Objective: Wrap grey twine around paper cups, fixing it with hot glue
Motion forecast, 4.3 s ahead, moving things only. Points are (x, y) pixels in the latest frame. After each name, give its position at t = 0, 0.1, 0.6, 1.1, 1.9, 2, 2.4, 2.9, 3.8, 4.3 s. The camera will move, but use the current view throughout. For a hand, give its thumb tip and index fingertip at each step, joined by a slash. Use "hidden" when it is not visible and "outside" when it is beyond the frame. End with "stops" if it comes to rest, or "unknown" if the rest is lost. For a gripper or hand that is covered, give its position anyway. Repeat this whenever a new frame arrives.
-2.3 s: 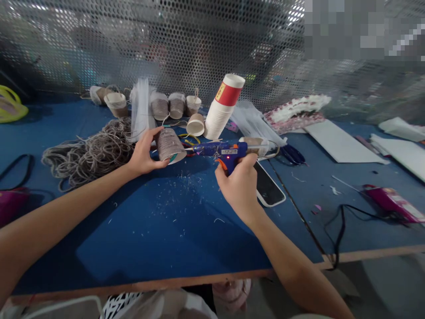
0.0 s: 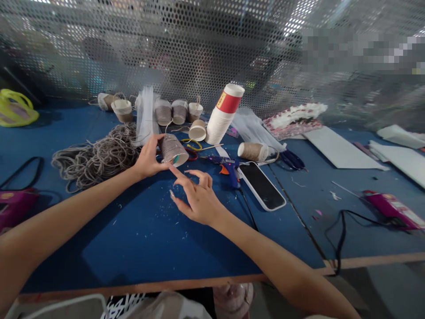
right hand: (184, 194)/(182, 184) (184, 194)/(182, 183) (189, 190)/(188, 176) (186, 194)/(188, 188) (185, 192)/(186, 183) (186, 192)/(189, 184) (183, 195)/(185, 186) (187, 191)/(189, 183) (185, 192)/(186, 185) (191, 183)/(194, 176)

